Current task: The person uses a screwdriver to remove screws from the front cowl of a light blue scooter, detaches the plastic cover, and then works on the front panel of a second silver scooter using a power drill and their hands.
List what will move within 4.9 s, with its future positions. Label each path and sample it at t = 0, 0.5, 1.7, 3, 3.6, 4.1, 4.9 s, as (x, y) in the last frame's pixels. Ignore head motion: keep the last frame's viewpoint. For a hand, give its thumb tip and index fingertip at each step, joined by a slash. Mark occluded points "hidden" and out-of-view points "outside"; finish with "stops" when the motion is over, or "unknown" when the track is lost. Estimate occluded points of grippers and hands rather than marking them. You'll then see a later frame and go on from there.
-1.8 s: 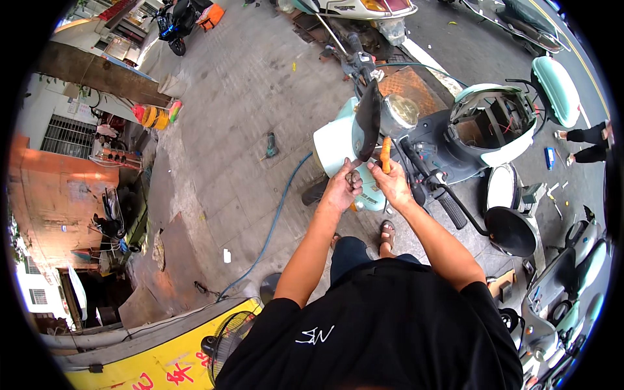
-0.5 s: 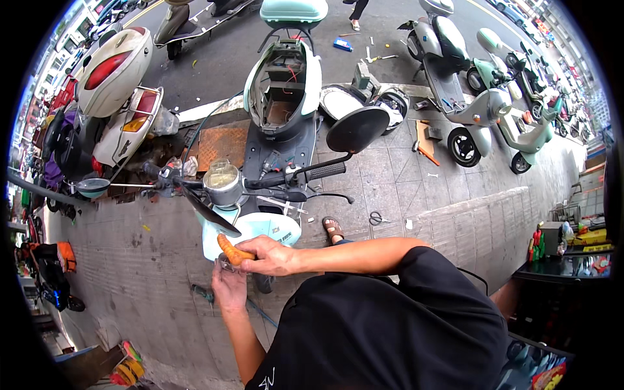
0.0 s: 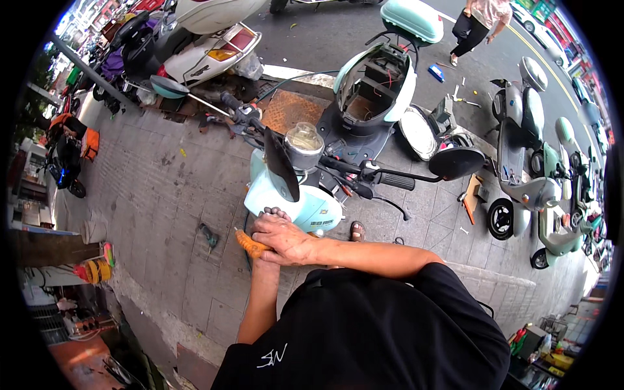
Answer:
orange-handled screwdriver: (251, 245) (250, 187) (253, 174) (255, 173) (253, 180) (249, 180) (247, 193)
dark tinted scooter windscreen: (281, 166) (281, 166) (297, 160) (298, 159) (299, 160) (301, 156) (283, 173)
left hand: (261, 215)/(271, 211) (245, 203)/(252, 196) (253, 168)/(258, 174) (259, 171)/(257, 179) (248, 168)/(250, 188) (237, 172)/(242, 189) (231, 175)/(252, 188)
right hand: (263, 254)/(254, 238) (259, 206)/(260, 183) (314, 176)/(310, 177) (316, 173)/(312, 168) (304, 180)/(306, 185) (302, 175)/(305, 177) (300, 206)/(291, 181)

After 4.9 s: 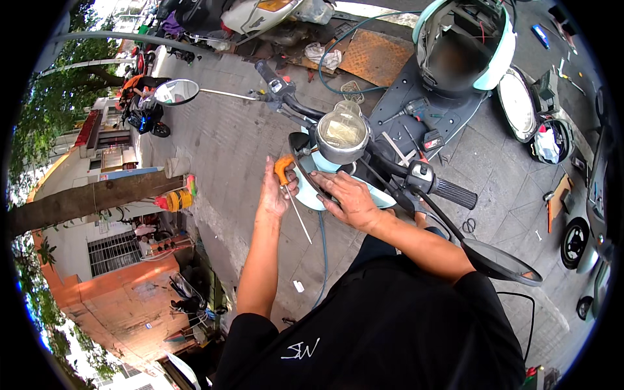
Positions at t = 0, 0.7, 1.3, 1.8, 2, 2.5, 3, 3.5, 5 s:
orange-handled screwdriver: (284, 172) (286, 160) (296, 147) (264, 136) (271, 116) (271, 107) (279, 131) (268, 134) (275, 180)
dark tinted scooter windscreen: (306, 166) (332, 155) (348, 148) (304, 142) (318, 139) (314, 135) (319, 137) (309, 134) (326, 162)
round chrome headlight: (342, 136) (342, 136) (342, 136) (342, 136) (334, 126) (331, 124) (328, 115) (321, 120) (321, 140)
left hand: (266, 155)/(291, 165) (280, 142)/(297, 149) (283, 134)/(303, 135) (264, 125)/(283, 118) (274, 106)/(299, 101) (274, 100)/(298, 95) (282, 136)/(295, 121) (271, 141)/(283, 127) (255, 165)/(286, 172)
right hand: (327, 199)/(315, 175) (346, 199)/(342, 178) (363, 200)/(356, 185) (333, 185)/(348, 159) (333, 177)/(345, 147) (335, 155)/(346, 133) (311, 123)/(338, 87) (313, 105)/(326, 112) (328, 189)/(331, 171)

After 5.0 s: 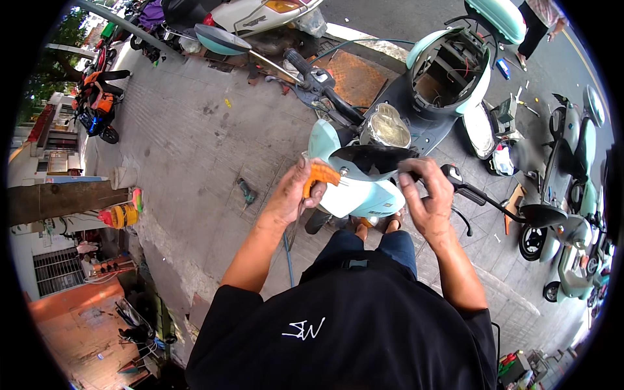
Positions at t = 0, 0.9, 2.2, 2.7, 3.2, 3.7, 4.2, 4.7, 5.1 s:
orange-handled screwdriver: (317, 176) (412, 255) (338, 254) (333, 257) (319, 253) (332, 260) stops
dark tinted scooter windscreen: (373, 161) (369, 153) (382, 163) (385, 166) (385, 171) (387, 172) (392, 171) stops
left hand: (298, 156)/(326, 170) (311, 207)/(320, 199) (363, 165)/(371, 170) (363, 166)/(369, 173) (360, 168)/(366, 174) (360, 171)/(363, 174) (361, 172)/(371, 176) (361, 175)/(365, 179) (362, 183)/(371, 184)
right hand: (394, 183)/(399, 165) (424, 259)/(422, 248) (336, 259)/(347, 250) (330, 263)/(341, 254) (318, 259)/(329, 251) (339, 269)/(335, 263) (314, 257)/(340, 254) (322, 263)/(338, 256) (318, 260)/(339, 257)

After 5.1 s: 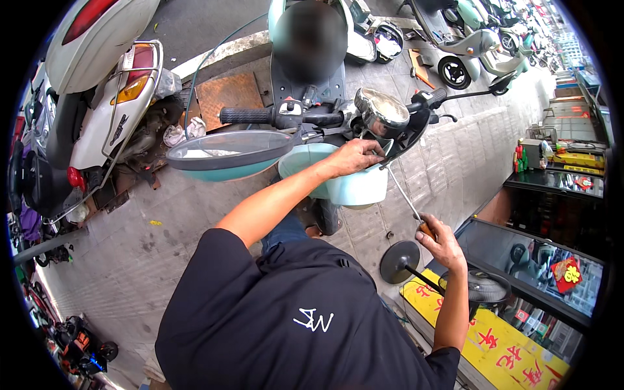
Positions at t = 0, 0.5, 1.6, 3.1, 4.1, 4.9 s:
orange-handled screwdriver: (423, 225) (423, 219) (417, 223) (410, 230) (394, 234) (381, 226)
left hand: (380, 160)/(383, 155) (388, 162)/(388, 159) (386, 161)/(385, 158) (389, 157)/(387, 158) (354, 163)/(361, 174) (391, 211)/(387, 216)
right hand: (419, 234)/(421, 218) (419, 226)/(425, 226) (408, 208)/(409, 212) (405, 208)/(405, 212) (385, 170)/(390, 170) (417, 161)/(411, 161)

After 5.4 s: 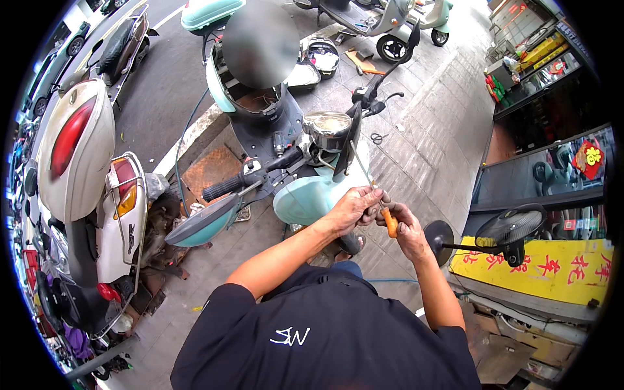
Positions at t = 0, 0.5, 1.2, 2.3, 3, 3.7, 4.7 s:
orange-handled screwdriver: (387, 216) (379, 227) (400, 213) (385, 209) (393, 215) (403, 218) (399, 222)
left hand: (379, 188)/(384, 200) (370, 199)/(374, 209) (341, 180)/(328, 175) (338, 182)/(332, 159) (322, 162)/(323, 174) (336, 173)/(340, 168) (337, 173)/(341, 172)
right hand: (402, 223)/(386, 205) (376, 234)/(384, 218) (403, 210)/(397, 214) (389, 227)/(385, 204) (379, 205)/(379, 210) (378, 200)/(378, 203) (369, 200)/(376, 202)

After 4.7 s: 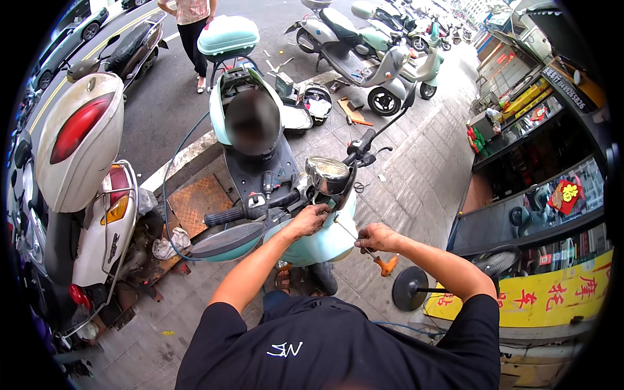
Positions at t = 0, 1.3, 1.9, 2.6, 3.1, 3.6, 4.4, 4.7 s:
orange-handled screwdriver: (381, 263) (343, 263) (342, 266) (343, 266) (342, 265) (339, 265) (336, 265) (335, 267)
right hand: (355, 243)/(361, 245) (339, 221)/(337, 229) (338, 222)/(341, 226) (340, 222)/(343, 225) (339, 223)/(338, 226) stops

